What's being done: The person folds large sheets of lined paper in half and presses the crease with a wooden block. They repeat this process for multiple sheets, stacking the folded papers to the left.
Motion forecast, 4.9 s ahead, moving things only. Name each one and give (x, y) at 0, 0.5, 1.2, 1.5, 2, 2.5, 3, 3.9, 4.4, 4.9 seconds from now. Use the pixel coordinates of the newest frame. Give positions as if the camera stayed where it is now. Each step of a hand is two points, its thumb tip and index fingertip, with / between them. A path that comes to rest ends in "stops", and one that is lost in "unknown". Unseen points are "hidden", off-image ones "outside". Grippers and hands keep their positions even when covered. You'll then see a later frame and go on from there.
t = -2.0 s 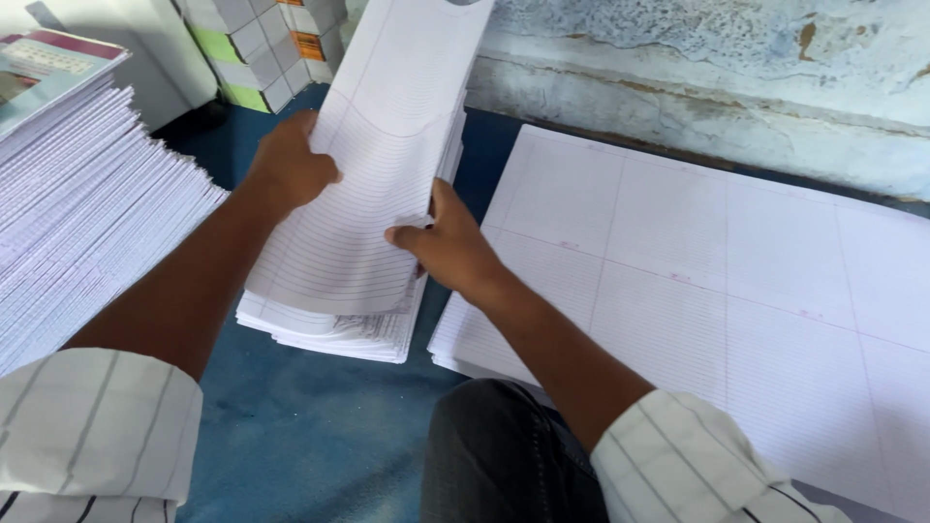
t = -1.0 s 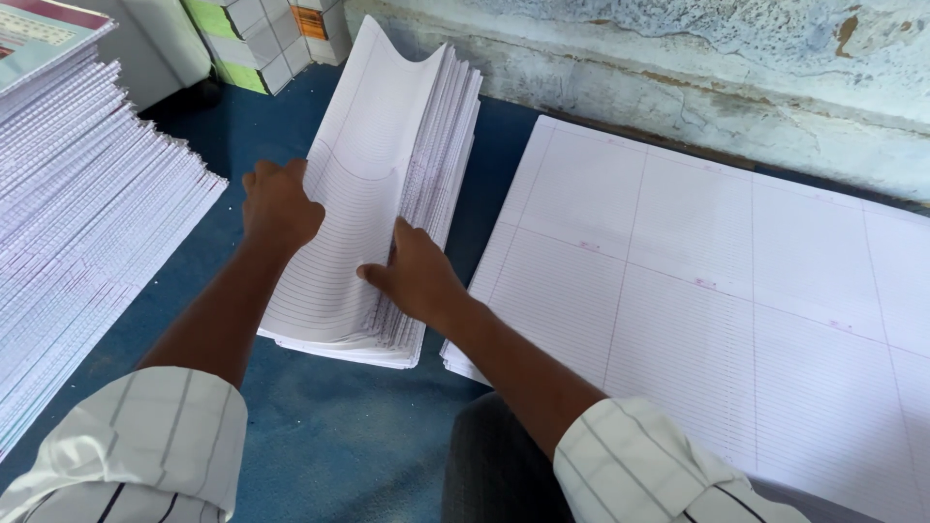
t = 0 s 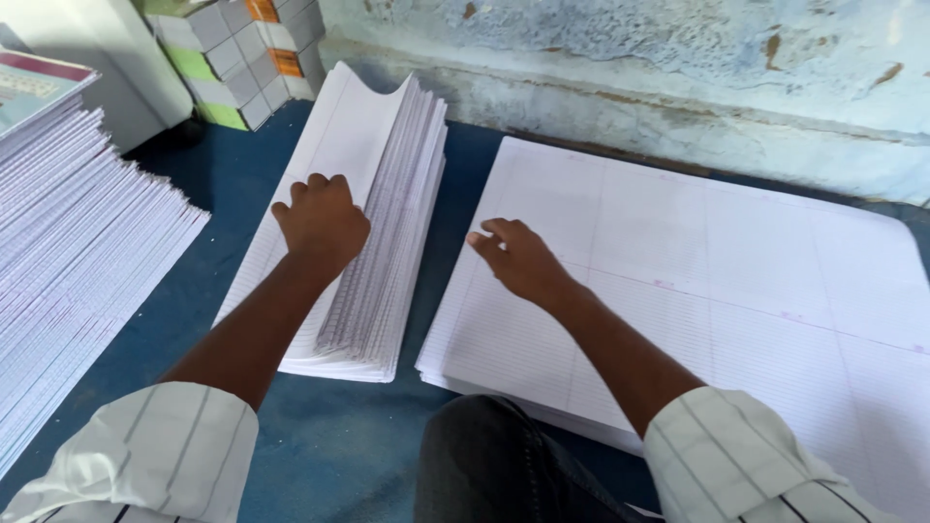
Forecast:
folded bundle of lined paper: (315, 208) (291, 206) (291, 206) (291, 206) hidden hidden hidden hidden hidden hidden
bunch of large lined sheets: (709, 299) (709, 299) (709, 299) (709, 299) (704, 319) (709, 317) (709, 316) (734, 320) (733, 320) (741, 323)
left hand: (350, 216)/(341, 213) (516, 240)/(513, 198) (733, 408)/(721, 378) (771, 445)/(761, 415) (858, 499)/(852, 474) outside outside outside outside outside
right hand: (472, 238)/(486, 227) (658, 283)/(670, 273) (924, 441)/outside outside outside outside outside outside outside outside

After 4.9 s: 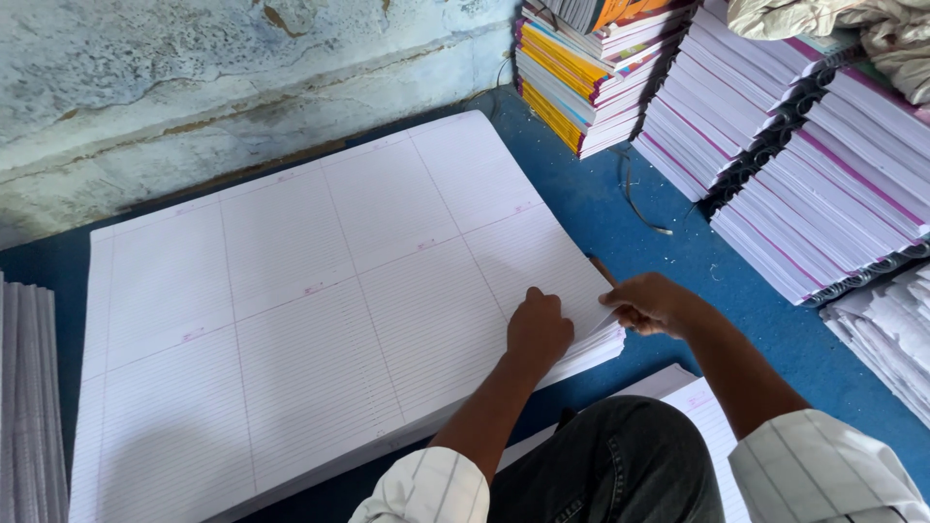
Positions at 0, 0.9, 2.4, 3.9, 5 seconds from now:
left hand: (566, 325)/(555, 320) (501, 271)/(522, 266) (454, 230)/(481, 231) (516, 220)/(485, 223) (526, 223)/(518, 222)
right hand: (602, 297)/(608, 307) (590, 307)/(599, 312) (610, 338)/(603, 337) (604, 345)/(614, 344) (606, 348)/(612, 343)

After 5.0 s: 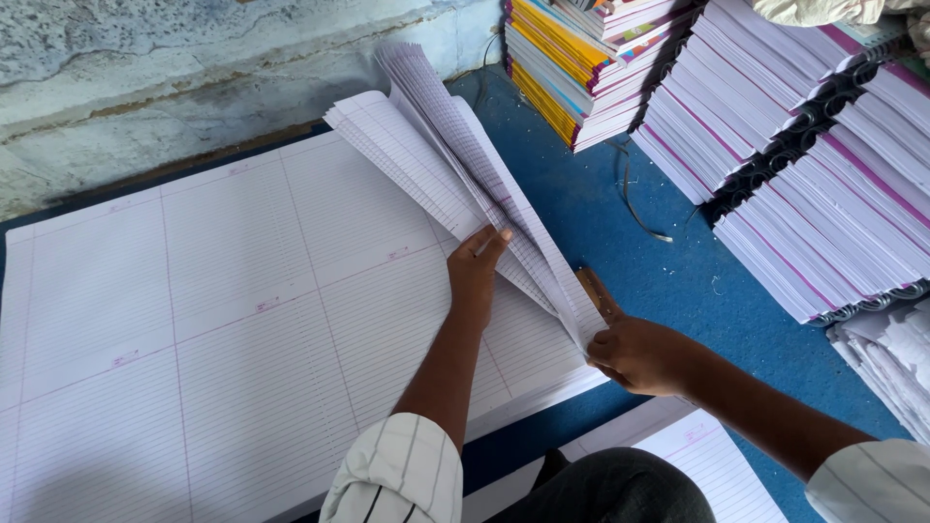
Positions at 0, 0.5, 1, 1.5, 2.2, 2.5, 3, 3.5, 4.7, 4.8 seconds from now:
left hand: (510, 233)/(502, 230) (507, 237)/(505, 233) (509, 235)/(502, 230) (506, 237)/(511, 241) (499, 234)/(501, 249) (501, 233)/(501, 249) (488, 228)/(446, 221) (488, 232)/(485, 226) (329, 268)/(325, 282) (306, 288)/(300, 300)
right hand: (596, 372)/(603, 366) (595, 373)/(605, 367) (593, 370)/(602, 366) (595, 372)/(605, 368) (566, 267)/(578, 276) (541, 239)/(543, 256) (560, 230)/(552, 253) (562, 256)/(568, 264) (341, 320)/(375, 319) (342, 329)/(374, 327)

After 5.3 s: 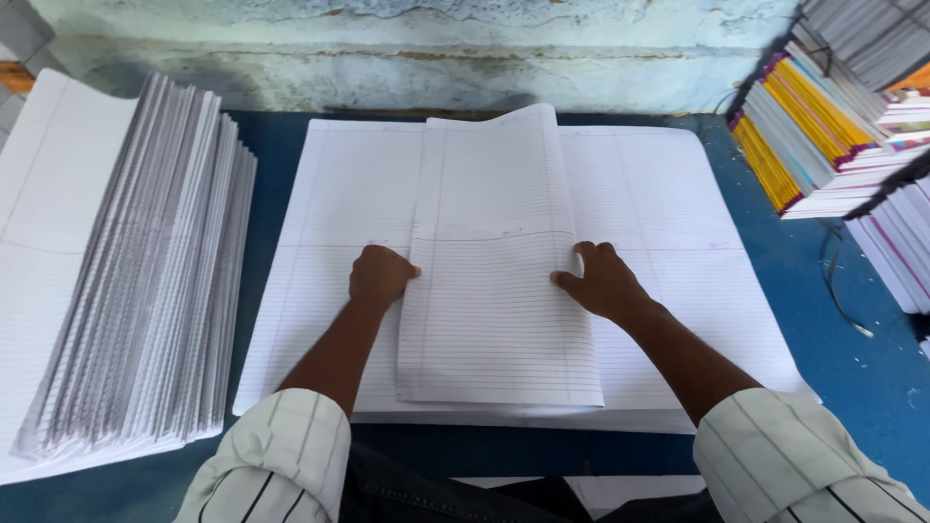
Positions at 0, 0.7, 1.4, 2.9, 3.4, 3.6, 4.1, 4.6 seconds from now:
bunch of large lined sheets: (487, 244) (423, 240) (396, 239) (395, 240) (400, 241) (401, 240) (406, 241) (399, 248)
left hand: (420, 269)/(394, 270) (312, 267)/(298, 268) (282, 268)/(266, 268) (274, 266)/(259, 274) (311, 258)/(308, 250) (370, 256)/(368, 246) (435, 284)/(411, 245) (431, 290)/(419, 241)
right hand: (555, 276)/(583, 253) (488, 265)/(524, 230) (469, 261)/(498, 222) (475, 258)/(499, 216) (475, 262)/(480, 236) (475, 262)/(479, 238) (477, 264)/(483, 238) (566, 238)/(572, 233)

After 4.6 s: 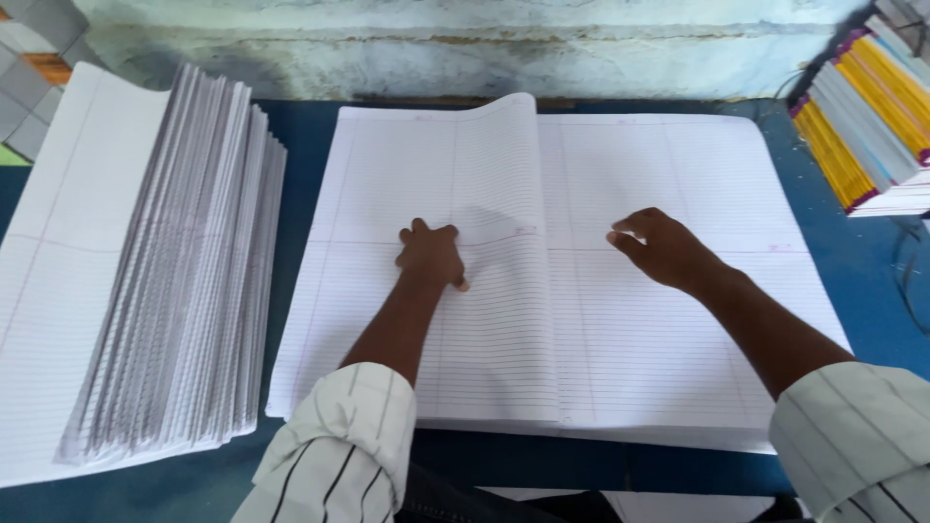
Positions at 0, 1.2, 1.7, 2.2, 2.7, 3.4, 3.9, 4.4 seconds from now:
dark wooden block: hidden (854, 395) (864, 359) (774, 243) (554, 255) (553, 281) (555, 222) (556, 170)
right hand: (613, 238)/(619, 232) (845, 391)/(861, 380) (851, 360)/(872, 360) (773, 254)/(765, 226) (559, 265)/(546, 231) (560, 292)/(548, 262) (556, 233)/(554, 205) (555, 180)/(556, 157)

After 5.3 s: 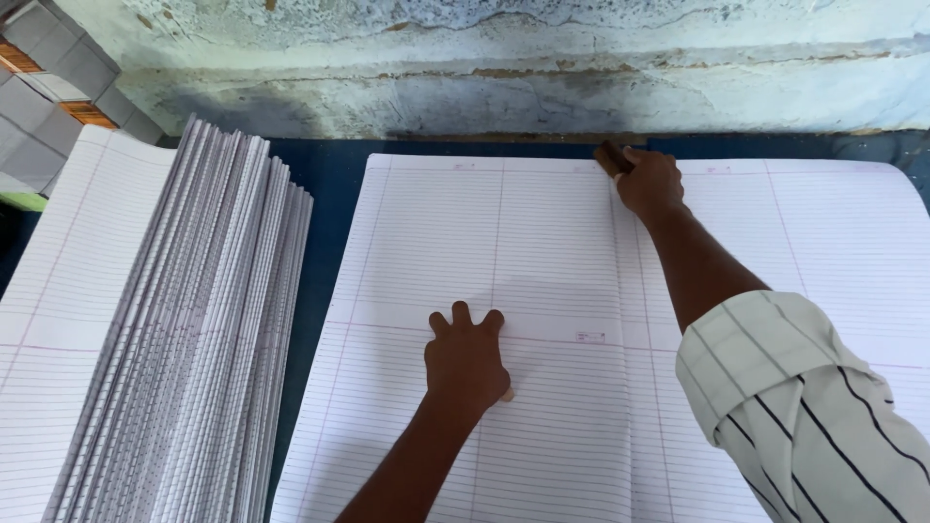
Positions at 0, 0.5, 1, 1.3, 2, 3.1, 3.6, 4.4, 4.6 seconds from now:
dark wooden block: (620, 167) (625, 197) (630, 275) (626, 323) (629, 454) outside (792, 448) (860, 480) (860, 480)
left hand: (504, 399)/(492, 326) (508, 399)/(495, 325) (508, 401)/(495, 323) (509, 389)/(485, 339) (506, 379)/(480, 364) (503, 376)/(475, 362) (500, 379)/(474, 344) (448, 374)/(434, 357) (423, 365)/(408, 350)
right hand: (615, 178)/(627, 148) (619, 208)/(626, 178) (622, 284)/(626, 250) (624, 330)/(624, 291) (630, 458)/(614, 406) outside (811, 470)/(798, 418) (715, 432)/(728, 400) (646, 413)/(669, 380)

